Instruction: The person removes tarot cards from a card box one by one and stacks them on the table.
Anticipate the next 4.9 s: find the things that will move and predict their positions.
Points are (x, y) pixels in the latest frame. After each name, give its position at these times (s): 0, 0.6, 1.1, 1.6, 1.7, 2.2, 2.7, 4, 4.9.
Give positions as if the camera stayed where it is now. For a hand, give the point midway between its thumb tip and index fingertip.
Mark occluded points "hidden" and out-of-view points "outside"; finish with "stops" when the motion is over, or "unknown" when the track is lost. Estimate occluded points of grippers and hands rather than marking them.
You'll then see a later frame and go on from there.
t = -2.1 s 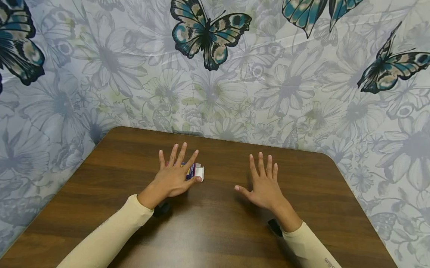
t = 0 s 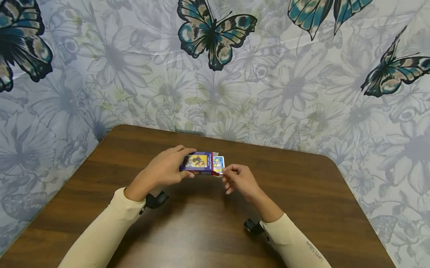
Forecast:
blue tarot card with dark figure and cups: (218, 164) (221, 163) (230, 160) (245, 178) stops
tarot card with yellow-robed figure: hidden hidden hidden hidden hidden hidden hidden (213, 164) (224, 160)
right hand: (221, 174) (227, 174) (245, 162) (252, 167) (251, 170) (250, 170) (216, 168) (215, 174) (235, 166)

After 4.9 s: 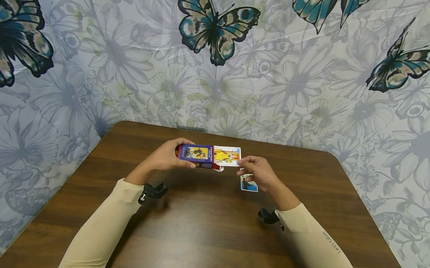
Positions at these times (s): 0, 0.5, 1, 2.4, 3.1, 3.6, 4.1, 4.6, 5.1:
tarot card with yellow-robed figure: (227, 156) (251, 172) (248, 176) (248, 185) (248, 185) (248, 185) hidden hidden hidden
tarot card with red-white figure and yellow-green base: hidden (218, 155) (219, 154) (222, 156) (236, 159) (250, 173) (249, 178) (248, 184) (248, 184)
right hand: (237, 163) (256, 159) (253, 166) (225, 166) (246, 150) (253, 161) (252, 168) (248, 161) (218, 159)

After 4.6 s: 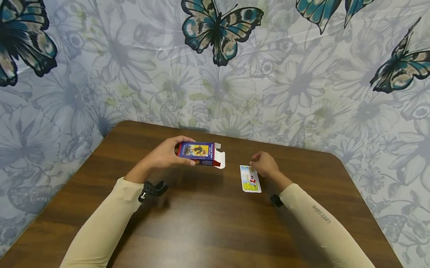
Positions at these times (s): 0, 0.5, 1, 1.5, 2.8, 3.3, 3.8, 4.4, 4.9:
white tarot card with red wand: hidden hidden (219, 153) (223, 156) (250, 177) (250, 178) (249, 183) stops
right hand: (250, 161) (220, 159) (217, 165) (227, 165) (255, 165) (252, 166) (224, 155) (215, 164) (228, 164)

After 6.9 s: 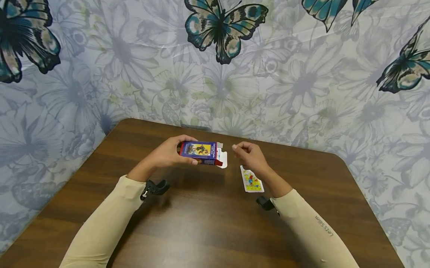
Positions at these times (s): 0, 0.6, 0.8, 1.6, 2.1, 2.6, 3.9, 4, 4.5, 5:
tarot card with white figure and red drapes: hidden (220, 153) (222, 155) (235, 156) (251, 166) (252, 179) (251, 184) stops
tarot card with red-robed standing figure: hidden hidden hidden hidden (219, 154) (219, 153) (220, 153) (222, 154) (226, 155) (232, 152)
right hand: (233, 152) (218, 162) (223, 161) (245, 151) (255, 154) (254, 168) (221, 163) (224, 162) (234, 161) (247, 156)

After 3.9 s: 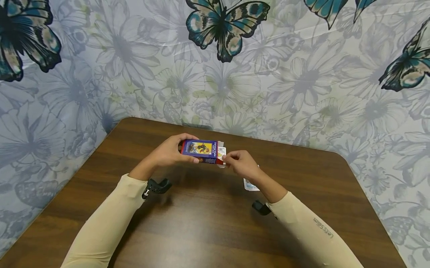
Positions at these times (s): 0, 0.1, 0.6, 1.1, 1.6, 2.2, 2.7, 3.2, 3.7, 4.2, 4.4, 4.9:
tarot card with red-robed standing figure: (222, 152) (223, 153) (227, 154) (233, 150) (258, 160) (253, 176) (253, 180) stops
white tarot card with red and yellow figures: hidden hidden hidden hidden (220, 151) (221, 151) (221, 151) (223, 151) (222, 150) (228, 152) (229, 153) (244, 158)
right hand: (222, 161) (225, 161) (235, 159) (248, 155) (259, 149) (256, 166) (250, 158) (227, 157) (225, 161) (234, 161) (236, 161) (252, 147)

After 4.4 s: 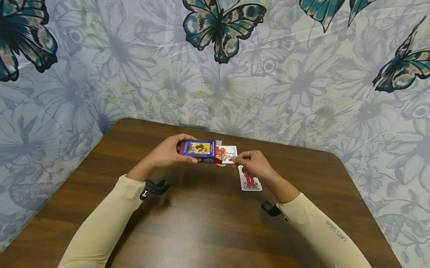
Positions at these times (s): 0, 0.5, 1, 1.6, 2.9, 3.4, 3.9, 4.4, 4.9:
white tarot card with red and yellow figures: (226, 154) (241, 159) (250, 174) (250, 182) (250, 182) (250, 182) (250, 182) hidden hidden
Wheel of Fortune tarot card: hidden hidden hidden hidden (222, 153) (228, 155) (250, 166) (249, 177) (250, 178)
right hand: (233, 162) (249, 148) (253, 162) (250, 162) (224, 164) (236, 162) (252, 155) (252, 166) (251, 167)

